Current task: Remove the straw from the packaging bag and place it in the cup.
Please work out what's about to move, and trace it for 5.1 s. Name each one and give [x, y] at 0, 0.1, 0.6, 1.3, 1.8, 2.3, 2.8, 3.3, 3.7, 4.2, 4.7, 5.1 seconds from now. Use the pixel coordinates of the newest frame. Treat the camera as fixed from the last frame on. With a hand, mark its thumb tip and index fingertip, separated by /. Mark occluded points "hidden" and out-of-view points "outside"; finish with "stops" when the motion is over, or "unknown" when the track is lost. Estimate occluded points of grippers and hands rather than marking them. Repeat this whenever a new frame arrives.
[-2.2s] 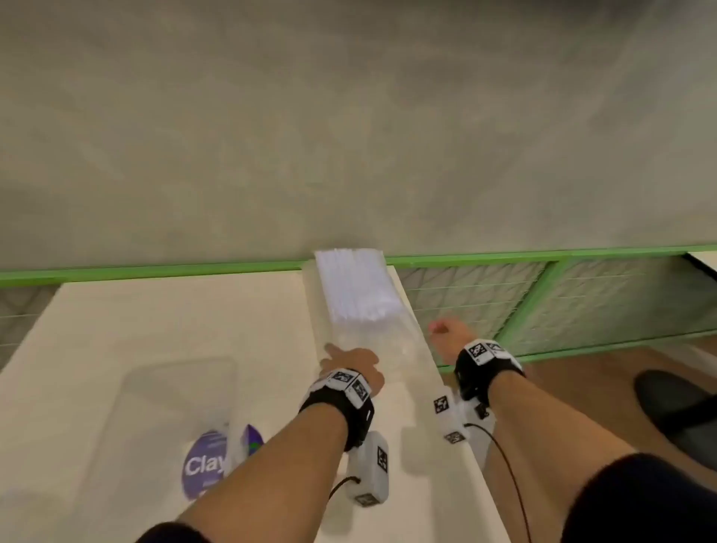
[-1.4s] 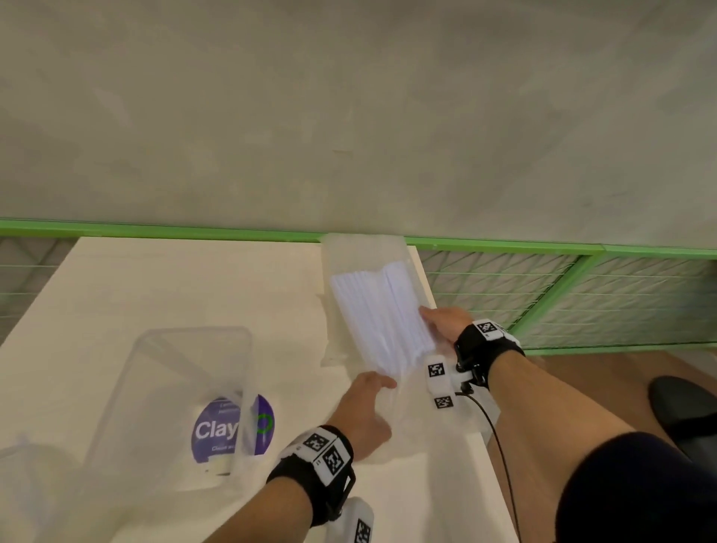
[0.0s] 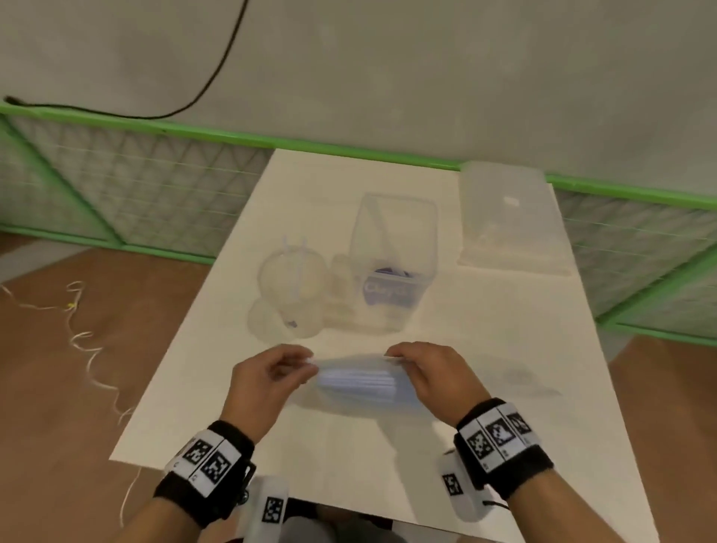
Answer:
clear plastic bag of wrapped straws: [361, 381] [352, 380] [336, 368] [333, 365] [351, 373] [344, 385] [338, 375] [342, 397] [348, 384] [350, 375] [353, 393] [357, 380]
left hand: [312, 372]/[311, 363] [303, 371]/[300, 365] [263, 342]/[270, 341] [276, 348]/[282, 348] [298, 379]/[322, 365] [262, 386]/[296, 364] [243, 368]/[270, 334] [257, 416]/[278, 342] [264, 413]/[283, 335] [263, 425]/[284, 335] [273, 425]/[294, 339] [275, 399]/[292, 336]
right hand: [408, 367]/[387, 359] [377, 367]/[365, 348] [373, 345]/[376, 348] [420, 360]/[417, 366] [432, 384]/[419, 335] [449, 392]/[415, 370] [473, 378]/[436, 343] [446, 418]/[418, 375] [437, 408]/[415, 355] [437, 425]/[412, 334] [431, 426]/[411, 352] [435, 406]/[420, 342]

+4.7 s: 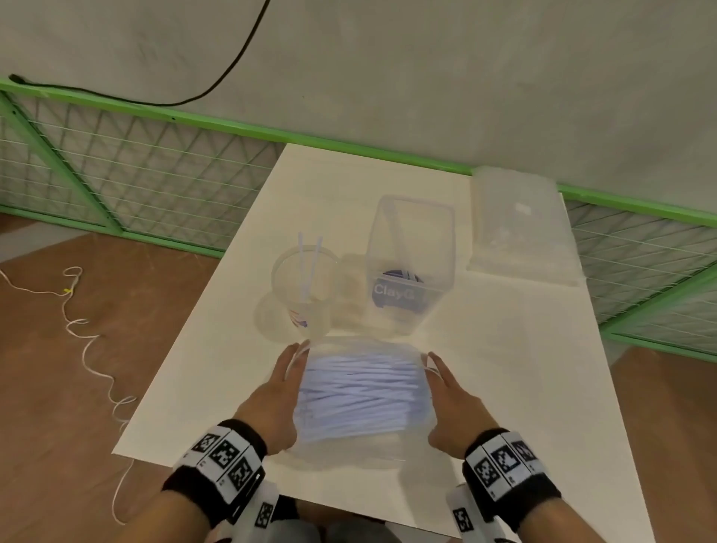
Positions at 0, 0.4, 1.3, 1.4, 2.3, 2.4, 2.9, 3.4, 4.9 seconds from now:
clear plastic bag of wrapped straws: [363, 395] [368, 383] [363, 374] [362, 375] [356, 372] [356, 373] [346, 380] stops
bunch of pale blue wrapped straws: hidden hidden hidden hidden hidden hidden [359, 358] [386, 349] [303, 273]
left hand: [282, 425]/[305, 339] [284, 399]/[303, 336] [291, 387]/[297, 317] [289, 389]/[296, 321] [285, 388]/[293, 322] [285, 387]/[293, 323] [285, 387]/[293, 320] [288, 385]/[295, 319] [290, 387]/[307, 319]
right hand: [439, 432]/[421, 356] [445, 412]/[430, 347] [320, 390]/[314, 330] [323, 387]/[312, 334] [327, 372]/[322, 357] [326, 375]/[324, 357] [330, 355]/[343, 353] [364, 312]/[367, 334] [344, 367]/[321, 362]

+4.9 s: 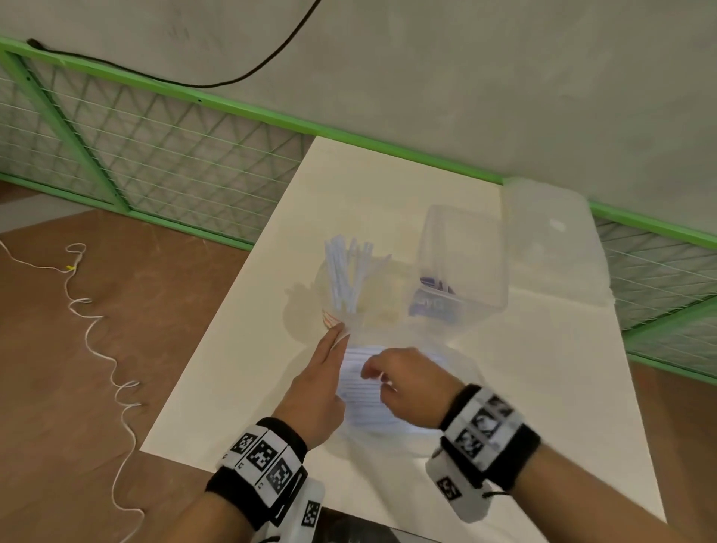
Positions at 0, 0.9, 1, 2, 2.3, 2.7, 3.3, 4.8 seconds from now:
bunch of pale blue wrapped straws: hidden hidden hidden [422, 360] [411, 372] [433, 208] [339, 274] hidden
left hand: [331, 396]/[351, 327] [328, 397]/[346, 328] [326, 395]/[343, 326] [319, 396]/[338, 327] [318, 396]/[334, 327] [318, 395]/[337, 324] [317, 391]/[336, 323] [315, 412]/[339, 338]
right hand: [388, 380]/[362, 373] [373, 371]/[366, 359] [372, 373]/[369, 362] [399, 353]/[404, 359] [394, 371]/[396, 375] [402, 205]/[411, 207] [383, 294]/[362, 288] [375, 426]/[368, 420]

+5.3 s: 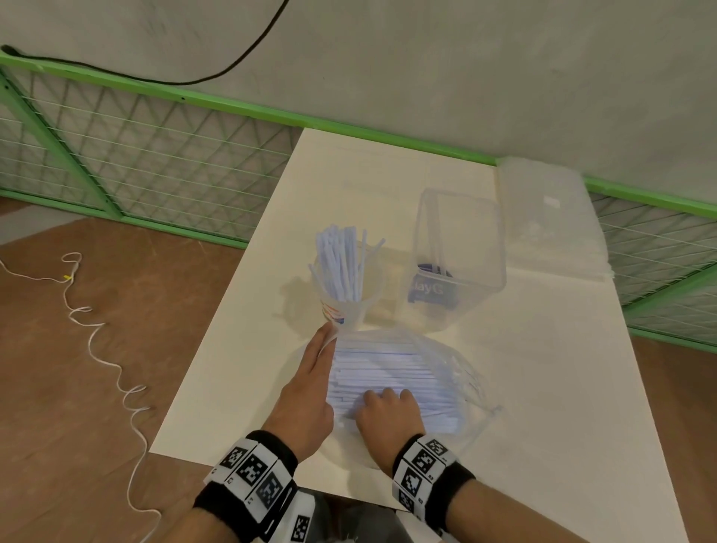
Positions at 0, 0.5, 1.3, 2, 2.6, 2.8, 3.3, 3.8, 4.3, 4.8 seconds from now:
clear plastic bag of wrapped straws: [397, 383] [394, 379] [385, 377] [388, 382] [380, 382] [371, 377] [374, 378] [377, 375] [380, 375] [407, 373]
bunch of pale blue wrapped straws: hidden [387, 412] [414, 387] [424, 198] hidden hidden hidden hidden hidden hidden
left hand: [320, 402]/[338, 327] [316, 399]/[333, 326] [318, 389]/[331, 316] [315, 390]/[332, 317] [313, 388]/[330, 315] [311, 388]/[324, 316] [303, 388]/[325, 315] [304, 384]/[322, 313] [310, 382]/[324, 312] [337, 390]/[358, 317]
right hand: [373, 416]/[373, 416] [366, 416]/[372, 402] [394, 394]/[397, 402] [401, 180]/[407, 187] [323, 255]/[343, 220] [326, 283]/[367, 218] [299, 252]/[306, 210] [320, 235]/[322, 237] [323, 223]/[328, 217] [390, 426]/[369, 406]

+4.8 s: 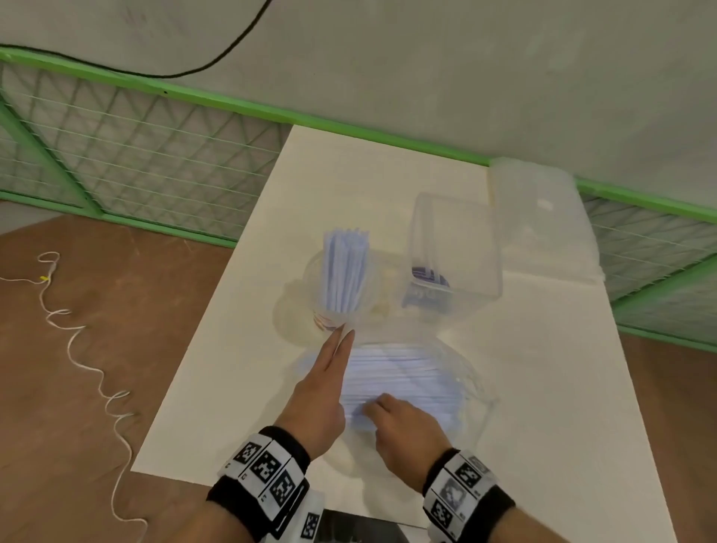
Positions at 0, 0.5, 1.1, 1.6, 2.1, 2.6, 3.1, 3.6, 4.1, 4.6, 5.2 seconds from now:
clear plastic bag of wrapped straws: [401, 384] [402, 388] [401, 391] [400, 389] [397, 390] [398, 395] [396, 393] [395, 393] [390, 386] [390, 391] [384, 395]
bunch of pale blue wrapped straws: hidden hidden hidden hidden hidden hidden [389, 427] [390, 423] [430, 399] [448, 313] [339, 276]
left hand: [329, 403]/[351, 326] [322, 408]/[349, 337] [319, 413]/[344, 338] [317, 412]/[343, 338] [318, 408]/[342, 335] [318, 411]/[342, 336] [315, 409]/[340, 334] [314, 405]/[339, 331] [315, 398]/[337, 328] [310, 402]/[334, 331] [309, 398]/[331, 328]
right hand: [383, 436]/[362, 416] [389, 460]/[377, 427] [385, 448]/[379, 430] [385, 442]/[380, 432] [375, 416]/[370, 407] [371, 420]/[368, 409] [375, 426]/[365, 414] [365, 440]/[371, 422] [398, 380]/[402, 395] [417, 302]/[428, 311] [328, 223]/[354, 182]

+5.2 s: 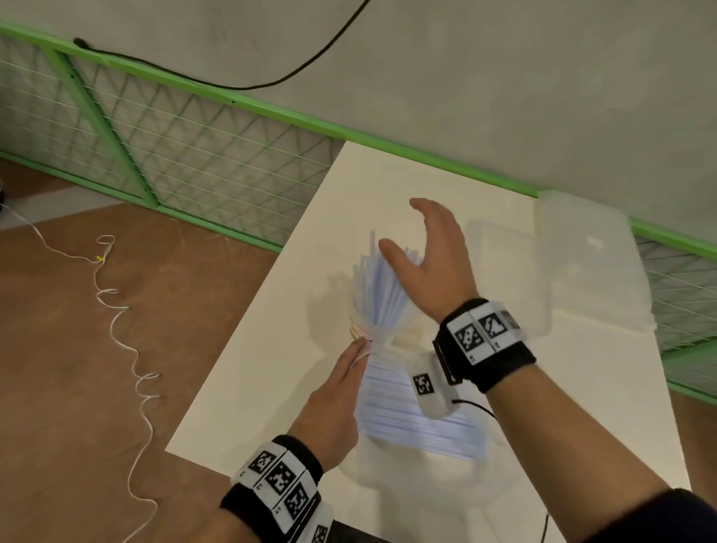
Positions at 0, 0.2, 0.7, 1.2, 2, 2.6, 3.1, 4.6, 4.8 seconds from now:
clear plastic bag of wrapped straws: [417, 416] [409, 412] [405, 406] [436, 409] [428, 410] [427, 408] [426, 405] [418, 402] [411, 400]
bunch of pale blue wrapped straws: hidden hidden hidden hidden hidden hidden hidden [435, 426] [442, 407]
left hand: [341, 408]/[370, 341] [343, 405]/[369, 339] [344, 408]/[369, 342] [362, 419]/[391, 346] [350, 416]/[380, 347] [345, 412]/[374, 343] stops
right hand: [383, 240]/[412, 203] [357, 286]/[381, 240] [374, 291]/[366, 259] [409, 496]/[396, 449] [406, 480]/[399, 451] [405, 469]/[396, 440] [399, 461]/[394, 436] [405, 420]/[416, 437] [423, 400]/[435, 416]

